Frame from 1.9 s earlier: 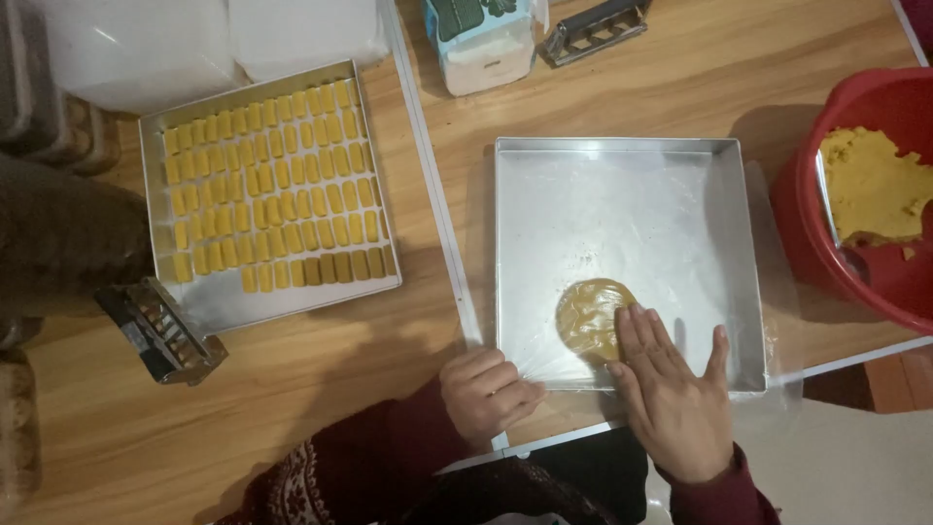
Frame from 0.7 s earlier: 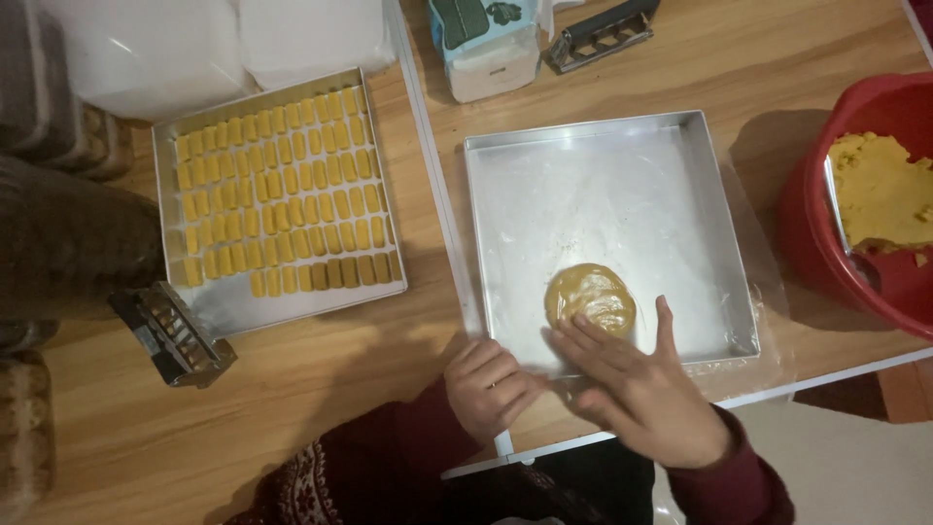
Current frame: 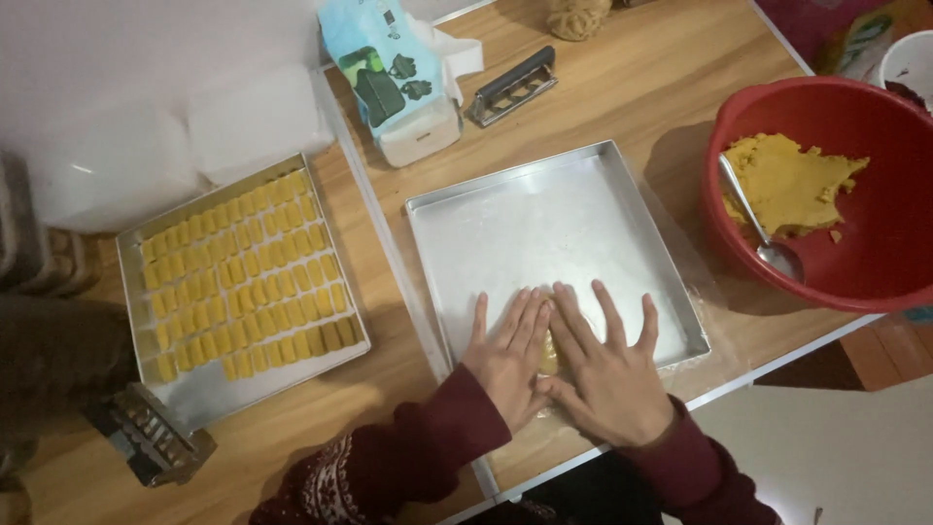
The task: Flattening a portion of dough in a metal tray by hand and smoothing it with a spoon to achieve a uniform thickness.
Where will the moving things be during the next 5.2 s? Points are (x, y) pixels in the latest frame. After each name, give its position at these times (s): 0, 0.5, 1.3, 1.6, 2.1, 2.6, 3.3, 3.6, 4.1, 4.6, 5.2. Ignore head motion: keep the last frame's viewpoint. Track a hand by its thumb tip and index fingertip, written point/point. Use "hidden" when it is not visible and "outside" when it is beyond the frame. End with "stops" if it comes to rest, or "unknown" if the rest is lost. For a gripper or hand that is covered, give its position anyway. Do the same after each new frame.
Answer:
left hand: (565, 387)/(549, 304) (579, 390)/(545, 306) (571, 380)/(543, 304) (574, 381)/(544, 302) (569, 406)/(544, 328) (563, 411)/(537, 333) (585, 421)/(567, 327) (589, 408)/(562, 317) (588, 391)/(554, 303) (581, 400)/(525, 300) (593, 455)/(554, 342)
right hand: (534, 386)/(545, 302) (547, 394)/(570, 317) (567, 383)/(560, 329) (579, 370)/(582, 323) (537, 379)/(536, 321) (530, 361)/(543, 304) (545, 409)/(554, 348) (552, 406)/(554, 344) (550, 404)/(551, 343) (545, 404)/(553, 346) (529, 424)/(530, 334)

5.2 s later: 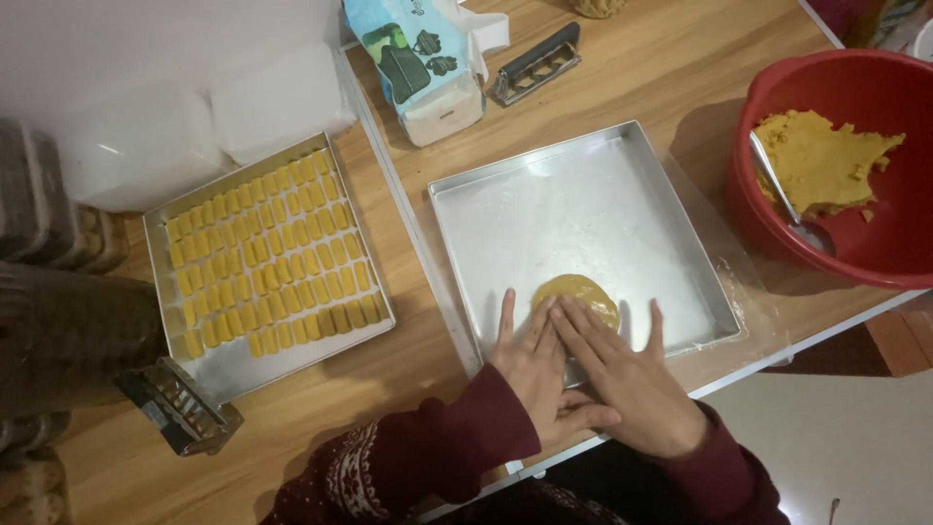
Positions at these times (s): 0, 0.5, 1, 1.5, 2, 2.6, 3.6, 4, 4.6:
left hand: (621, 428)/(578, 319) (621, 421)/(590, 340) (611, 406)/(559, 336) (616, 442)/(564, 306) (614, 437)/(585, 305) (611, 423)/(553, 291) (631, 473)/(570, 354) (607, 406)/(584, 305) (610, 354)/(586, 280)
right hand: (553, 400)/(555, 309) (538, 385)/(561, 280) (542, 377)/(569, 287) (551, 393)/(586, 311) (553, 396)/(588, 314) (570, 409)/(596, 321) (549, 367)/(568, 279) (559, 408)/(571, 332) (556, 423)/(582, 345)

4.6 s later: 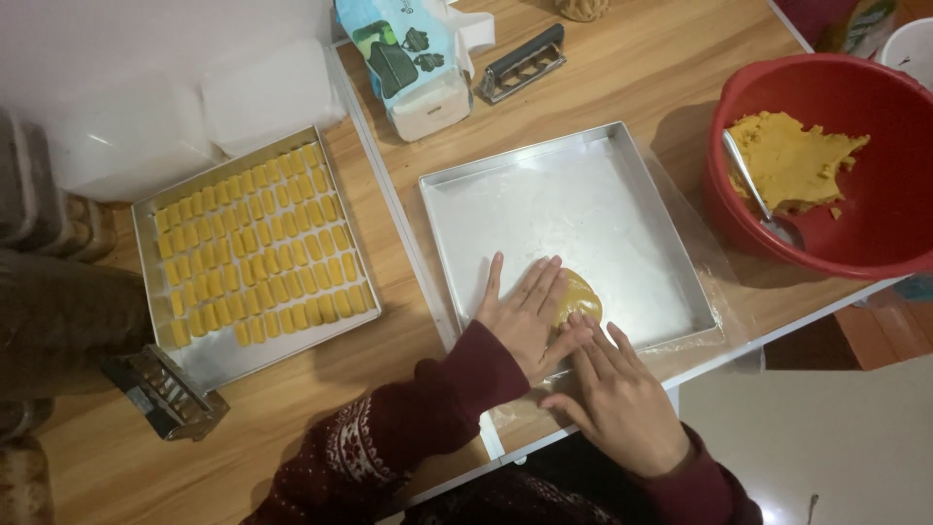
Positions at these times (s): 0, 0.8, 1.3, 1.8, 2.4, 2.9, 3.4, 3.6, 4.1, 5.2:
metal spoon: (757, 197) (757, 197) (757, 197) (764, 201) (773, 199) (836, 153) (663, 266) (620, 288) (629, 312) (617, 338)
left hand: (591, 338)/(570, 269) (580, 384)/(556, 319) (583, 385)/(555, 325) (537, 411)/(539, 374) (520, 408)/(524, 386) (525, 398)/(526, 394) (516, 395)/(521, 396) (515, 397)/(524, 394) (508, 399)/(518, 393) (462, 345)/(443, 346)
right hand: (539, 407)/(566, 332) (550, 402)/(555, 304) (574, 392)/(584, 290) (756, 161)/(760, 155) (754, 154)/(752, 152) (834, 113)/(812, 132) (742, 209)/(729, 227) (655, 261)/(671, 258) (660, 332)/(637, 308) (631, 377)/(600, 337)

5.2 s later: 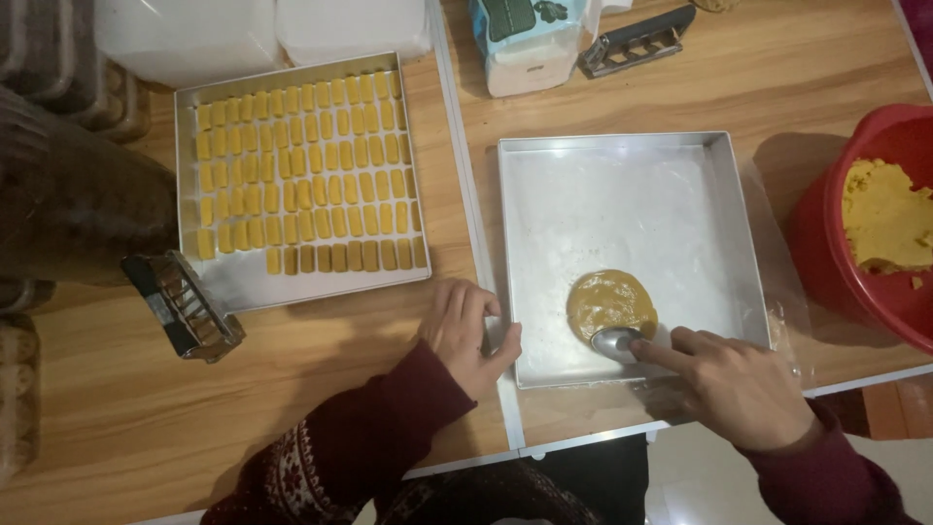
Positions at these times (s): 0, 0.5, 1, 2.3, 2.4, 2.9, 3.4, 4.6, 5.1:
metal spoon: (656, 351) (697, 349) (628, 348) (622, 303) (622, 296) (654, 291) (634, 331) (649, 305) (643, 343)
right hand: (663, 393)/(642, 346) (750, 370)/(689, 341) (646, 375)/(606, 335) (643, 329)/(603, 295) (647, 322)/(607, 289) (668, 310)/(634, 286) (633, 383)/(622, 322) (653, 328)/(631, 288) (668, 369)/(623, 321)

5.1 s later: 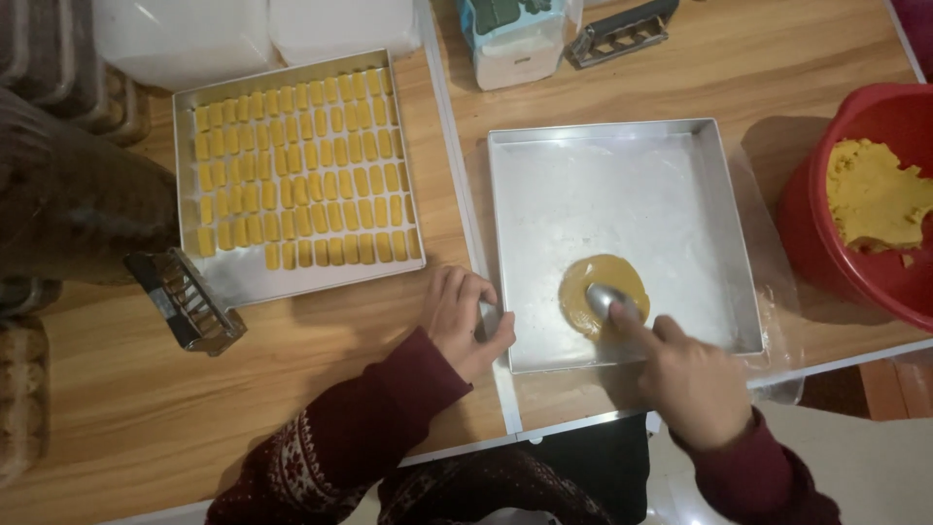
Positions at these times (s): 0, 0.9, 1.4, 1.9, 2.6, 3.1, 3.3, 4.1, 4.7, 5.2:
metal spoon: (639, 327) (663, 302) (637, 341) (651, 342) (647, 329) (629, 313) (645, 317) (615, 327) (646, 279) (607, 325)
left hand: (509, 316)/(487, 310) (565, 374)/(564, 359) (562, 353)/(558, 364) (562, 356)/(559, 367) (560, 351)/(560, 360) (557, 368)/(556, 366) (557, 366)/(555, 365) (557, 368)/(558, 365) (562, 361)/(554, 369) (561, 357)/(562, 365)
right hand: (664, 353)/(619, 306) (694, 327)/(646, 287) (643, 365)/(618, 329) (676, 363)/(627, 329) (673, 353)/(626, 323) (645, 342)/(616, 317) (666, 342)/(636, 323) (622, 361)/(606, 333) (666, 297)/(633, 262) (591, 360)/(588, 304)

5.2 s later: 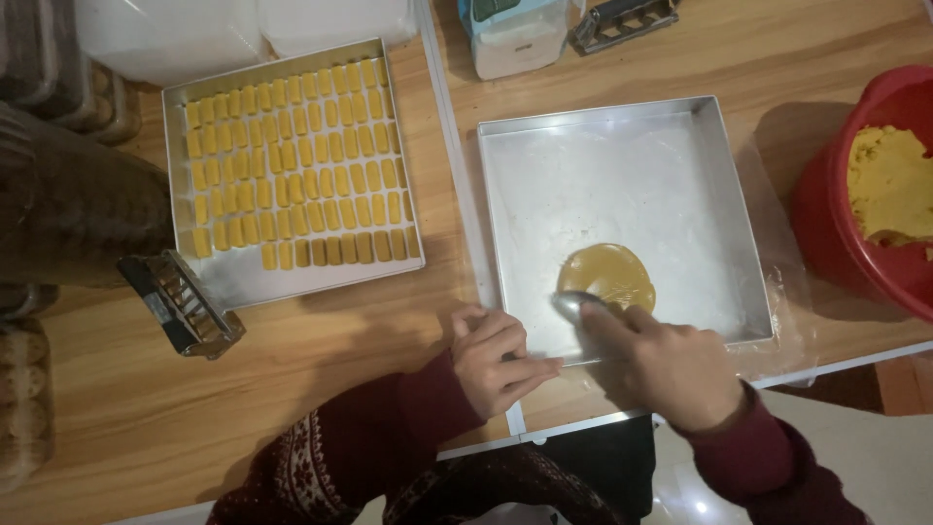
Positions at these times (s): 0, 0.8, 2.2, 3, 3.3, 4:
metal spoon: (609, 325) (622, 323) (616, 322) (611, 307) (616, 267) (649, 299)
right hand: (593, 360)/(589, 304) (619, 345)/(607, 300) (607, 337)/(597, 300) (607, 331)/(595, 283) (633, 304)/(604, 259) (662, 323)/(630, 276)

